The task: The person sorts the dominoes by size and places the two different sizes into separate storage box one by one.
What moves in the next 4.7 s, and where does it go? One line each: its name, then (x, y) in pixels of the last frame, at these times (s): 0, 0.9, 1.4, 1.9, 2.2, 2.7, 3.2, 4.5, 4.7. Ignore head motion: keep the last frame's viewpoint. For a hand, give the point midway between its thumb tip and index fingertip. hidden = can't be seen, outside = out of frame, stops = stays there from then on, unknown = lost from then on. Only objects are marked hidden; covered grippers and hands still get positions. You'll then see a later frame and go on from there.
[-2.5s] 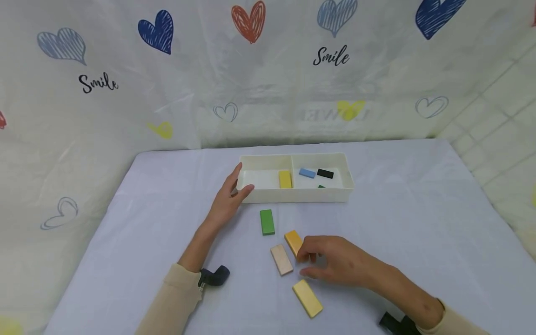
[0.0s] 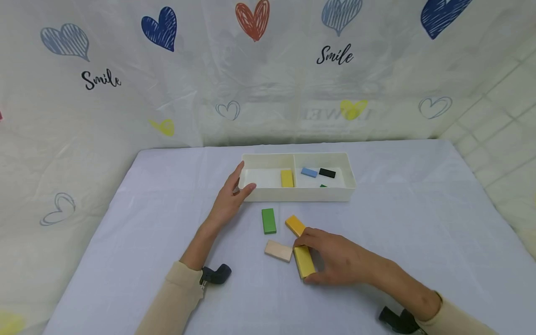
yellow domino: (304, 262) (300, 222) (302, 208) (301, 200) (303, 192) (303, 185) (300, 180) (286, 166) (285, 166)
right hand: (305, 267) (302, 225) (303, 210) (303, 203) (305, 195) (305, 187) (302, 183) (289, 166) (287, 167)

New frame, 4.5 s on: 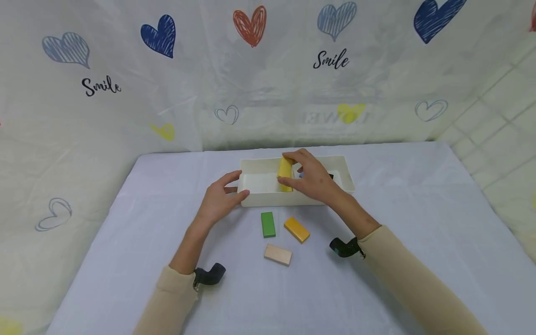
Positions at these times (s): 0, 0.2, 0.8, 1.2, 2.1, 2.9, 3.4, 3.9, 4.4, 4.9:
yellow domino: (285, 168) (283, 168) (279, 168) (275, 170) (275, 173) (259, 181) stops
right hand: (287, 169) (285, 170) (282, 169) (279, 171) (279, 173) (287, 172) (291, 180) (293, 188) (295, 201) (296, 218)

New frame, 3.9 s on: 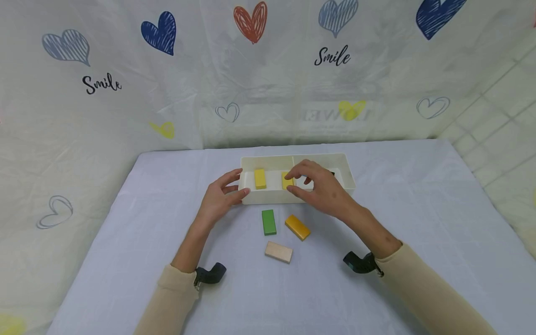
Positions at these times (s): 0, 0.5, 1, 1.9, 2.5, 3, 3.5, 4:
orange domino: (297, 227) (297, 227) (297, 227) (297, 228) (298, 230) (298, 231) (294, 223) (293, 214)
right hand: (294, 186) (296, 199) (297, 216) (299, 235) (300, 238) (300, 236) (297, 227) (296, 219)

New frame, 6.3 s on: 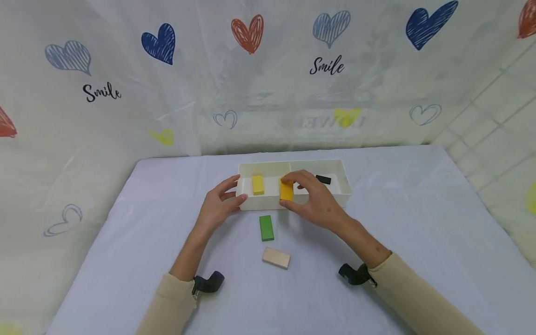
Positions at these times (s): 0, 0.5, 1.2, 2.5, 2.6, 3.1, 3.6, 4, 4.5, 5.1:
orange domino: (286, 190) (284, 189) (281, 186) (273, 180) (273, 180) (271, 188) stops
right hand: (287, 194) (285, 191) (282, 188) (275, 182) (274, 182) (278, 179) (283, 183) (283, 190) (282, 204) (282, 214)

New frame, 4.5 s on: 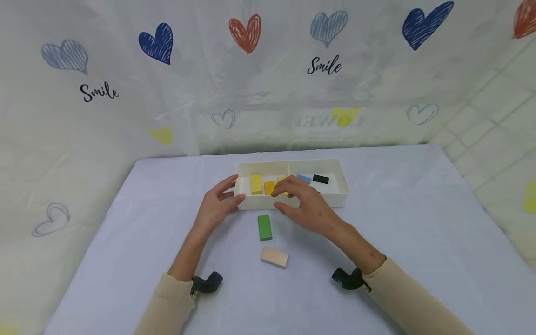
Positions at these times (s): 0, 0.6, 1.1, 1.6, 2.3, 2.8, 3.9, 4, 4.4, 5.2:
beige wooden domino: (274, 257) (274, 257) (274, 257) (274, 257) (274, 257) (273, 258) (273, 260) (273, 260) (272, 254) (271, 231)
right hand: (280, 203) (280, 213) (280, 226) (280, 237) (283, 254) (282, 261) (279, 267) (278, 267) (277, 260) (275, 235)

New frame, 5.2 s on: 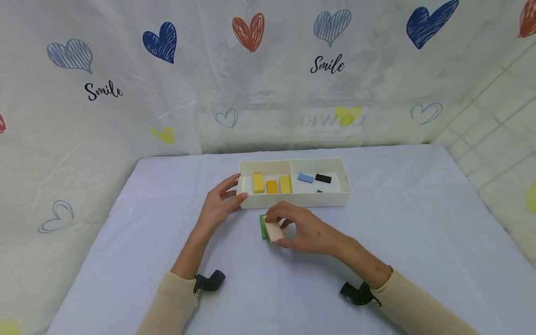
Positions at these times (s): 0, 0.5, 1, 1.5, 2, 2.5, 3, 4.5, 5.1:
beige wooden domino: (274, 230) (274, 214) (274, 203) (273, 194) (271, 187) (267, 182) (263, 179) (257, 177) (252, 177)
right hand: (277, 234) (277, 219) (276, 208) (275, 198) (274, 191) (270, 185) (266, 180) (259, 179) (254, 178)

